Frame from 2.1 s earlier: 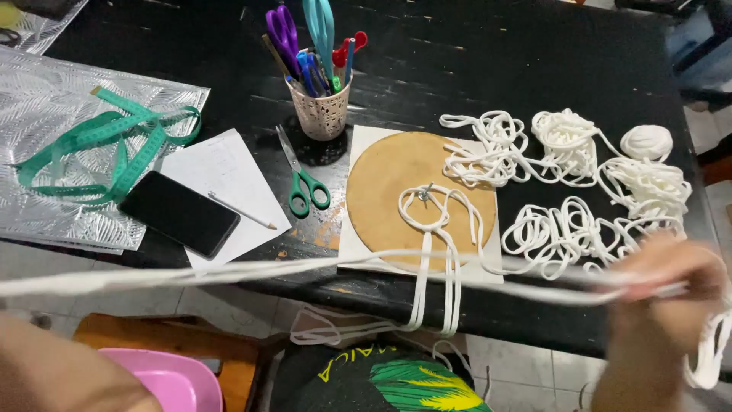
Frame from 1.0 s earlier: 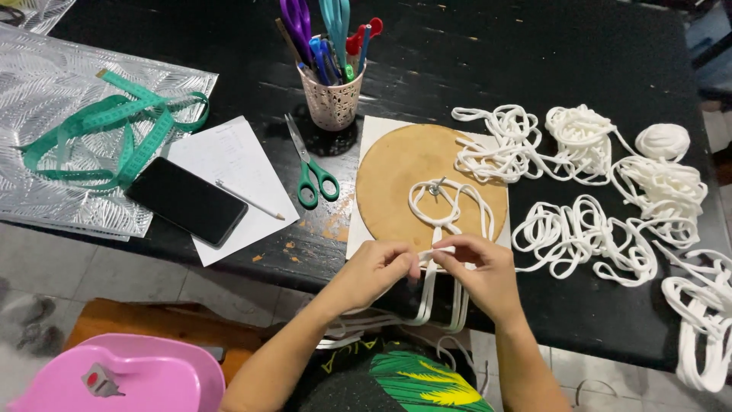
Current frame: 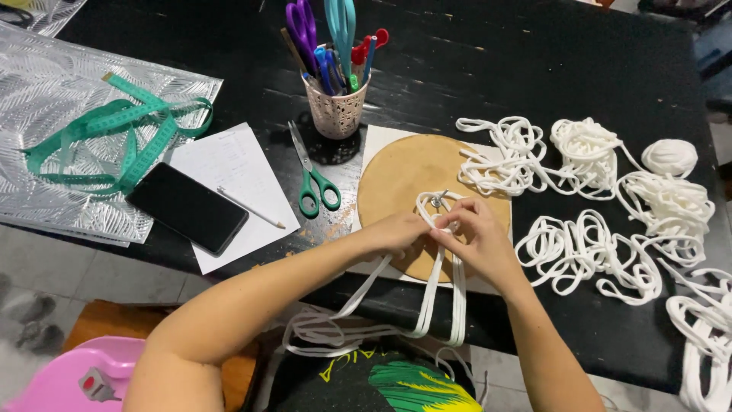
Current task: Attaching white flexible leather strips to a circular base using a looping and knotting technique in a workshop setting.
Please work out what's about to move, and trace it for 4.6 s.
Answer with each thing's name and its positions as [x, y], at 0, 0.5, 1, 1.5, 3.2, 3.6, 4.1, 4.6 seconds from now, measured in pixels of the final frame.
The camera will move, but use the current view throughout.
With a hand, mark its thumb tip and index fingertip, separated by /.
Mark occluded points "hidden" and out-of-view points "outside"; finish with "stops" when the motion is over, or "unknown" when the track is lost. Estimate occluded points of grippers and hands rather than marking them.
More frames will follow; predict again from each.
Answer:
white leather strip: [372, 278] [370, 278] [364, 279] [365, 285] [482, 286] [499, 290] [412, 277] [414, 282]
left hand: [435, 229]/[428, 243] [438, 223]/[426, 242] [430, 228]/[418, 245] [431, 243]/[419, 257] [436, 216]/[440, 223] [437, 212]/[442, 220] [434, 203]/[439, 211] [432, 204]/[435, 211]
right hand: [432, 237]/[438, 230] [435, 221]/[438, 221] [441, 217]/[432, 211] [427, 246]/[423, 231] outside unknown

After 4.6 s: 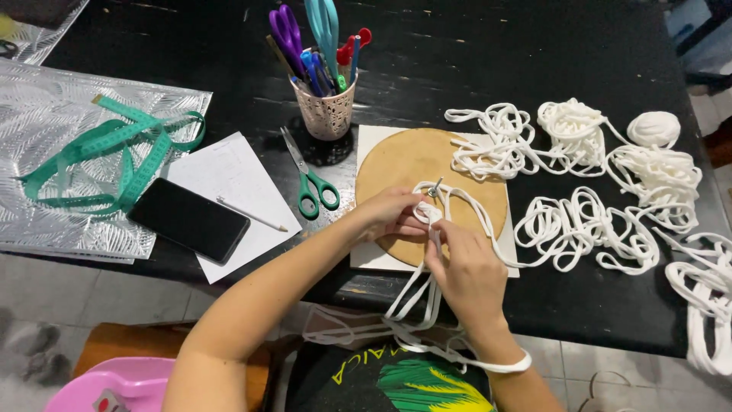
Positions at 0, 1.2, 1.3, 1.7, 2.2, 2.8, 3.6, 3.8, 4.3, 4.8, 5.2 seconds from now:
white leather strip: [414, 275] [407, 263] [407, 263] [406, 261] [407, 262] [403, 268] [406, 262] [404, 263] [407, 262] stops
left hand: [424, 197]/[429, 203] [421, 204]/[413, 206] [419, 207]/[409, 204] [414, 220]/[417, 213] [422, 222]/[429, 207] [425, 241]/[421, 235] [426, 222]/[435, 227] [418, 212]/[437, 206] [421, 224]/[420, 214] stops
right hand: [431, 239]/[437, 223] [437, 227]/[441, 216] [436, 225]/[438, 217] [434, 224]/[437, 219] [434, 225]/[436, 218] [413, 256]/[411, 255] [401, 281]/[394, 274] [441, 241]/[436, 222] [438, 232]/[440, 223] [435, 226]/[439, 220] [435, 225]/[436, 219]

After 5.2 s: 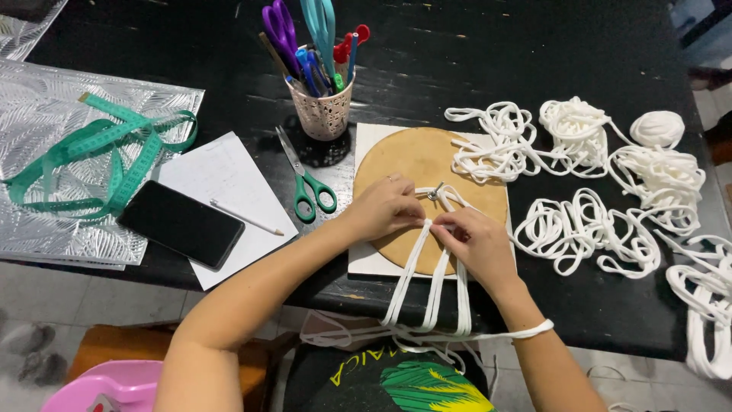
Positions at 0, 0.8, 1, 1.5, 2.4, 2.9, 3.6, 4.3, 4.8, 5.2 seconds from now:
white leather strip: [483, 159] [483, 159] [483, 159] [483, 159] [483, 159] [483, 159] [486, 150] [470, 149] [467, 97] [462, 91]
left hand: [423, 225]/[418, 216] [426, 224]/[420, 229] [425, 222]/[420, 226] [421, 218]/[414, 209] [418, 246]/[436, 238] [420, 260]/[435, 237] [493, 137]/[497, 133] [433, 99]/[431, 111] [386, 82]/[391, 102] [420, 86]/[414, 103]
right hand: [434, 228]/[436, 222] [413, 256]/[404, 250] [417, 262]/[406, 255] [418, 229]/[420, 218] [467, 276]/[473, 268] unknown

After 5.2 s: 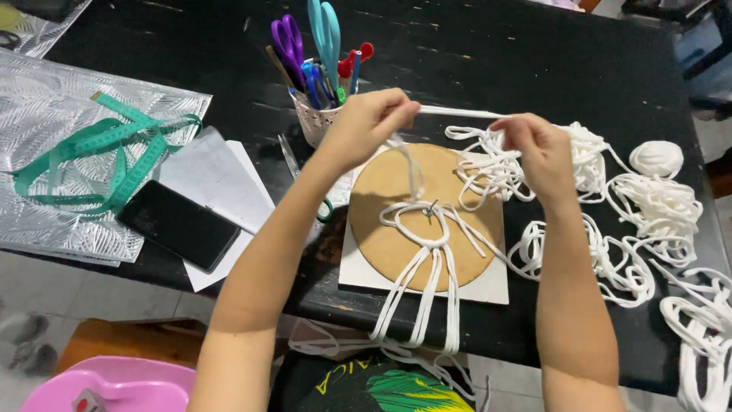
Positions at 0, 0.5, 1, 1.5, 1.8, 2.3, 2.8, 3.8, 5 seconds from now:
white leather strip: [457, 113] [444, 125] [411, 137] [432, 171] [440, 150] [427, 170] [447, 120] [439, 166] [446, 165]
left hand: [415, 107]/[409, 122] [421, 123]/[408, 136] [287, 86]/[298, 113] [429, 132]/[441, 135] [432, 140]/[431, 164] [350, 120]/[353, 124] [348, 104]/[345, 125] [411, 153]/[407, 173] [428, 160]/[421, 181]
right hand: [505, 117]/[493, 122] [460, 132]/[454, 132] [488, 155]/[482, 159] [450, 159]/[449, 163] [454, 145]/[455, 158] [506, 131]/[501, 143] [549, 121]/[542, 142] [473, 169]/[473, 173] [472, 168]/[468, 169]

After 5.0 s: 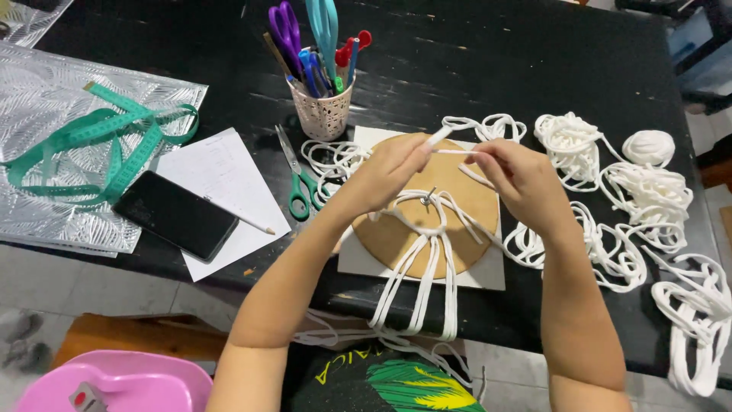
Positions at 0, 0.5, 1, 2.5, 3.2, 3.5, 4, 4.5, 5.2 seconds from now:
white leather strip: [448, 152] [448, 162] [412, 180] [373, 327] [401, 276] [409, 256] [359, 291] [368, 286] [368, 284]
left hand: [431, 147]/[423, 169] [402, 151]/[396, 170] [423, 169]/[429, 170] outside [405, 253]/[407, 276] [406, 256]/[403, 271] [395, 243]/[394, 263] [415, 232]/[411, 248] [424, 223]/[416, 240]
right hand: [474, 155]/[470, 158] [519, 157]/[518, 150] [434, 167]/[442, 124] unknown

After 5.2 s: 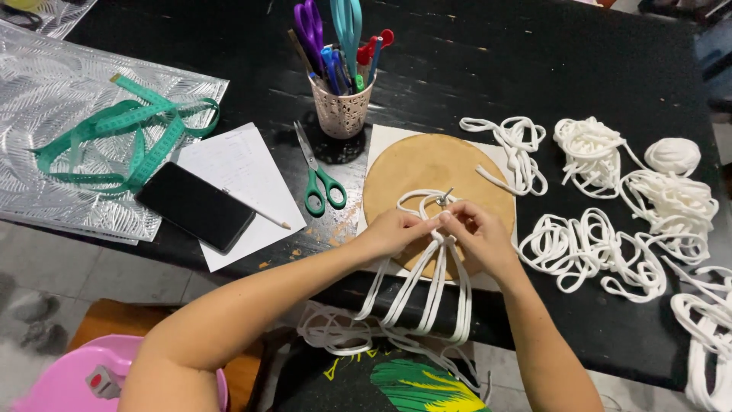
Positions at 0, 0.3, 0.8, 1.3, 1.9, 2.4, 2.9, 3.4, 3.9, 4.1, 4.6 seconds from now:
white leather strip: [377, 282] [375, 282] [373, 285] [376, 286] [397, 264] [418, 259] [470, 296] [451, 322] [395, 280] [388, 279] [377, 265]
left hand: [435, 223]/[426, 240] [434, 230]/[429, 241] [425, 234]/[414, 251] [422, 233]/[419, 251] [440, 219]/[438, 231] [438, 221]/[432, 230] [427, 218]/[429, 232] [428, 214]/[431, 224] [423, 233]/[432, 234] [416, 237]/[430, 233] [428, 232]/[430, 243]
right hand: [439, 216]/[439, 215] [435, 221]/[427, 218] [431, 239]/[418, 229] [435, 234]/[438, 233] [433, 232]/[429, 225] [431, 258]/[438, 252] outside outside [382, 329]/[363, 314] [425, 236]/[433, 206] [444, 230]/[452, 214]

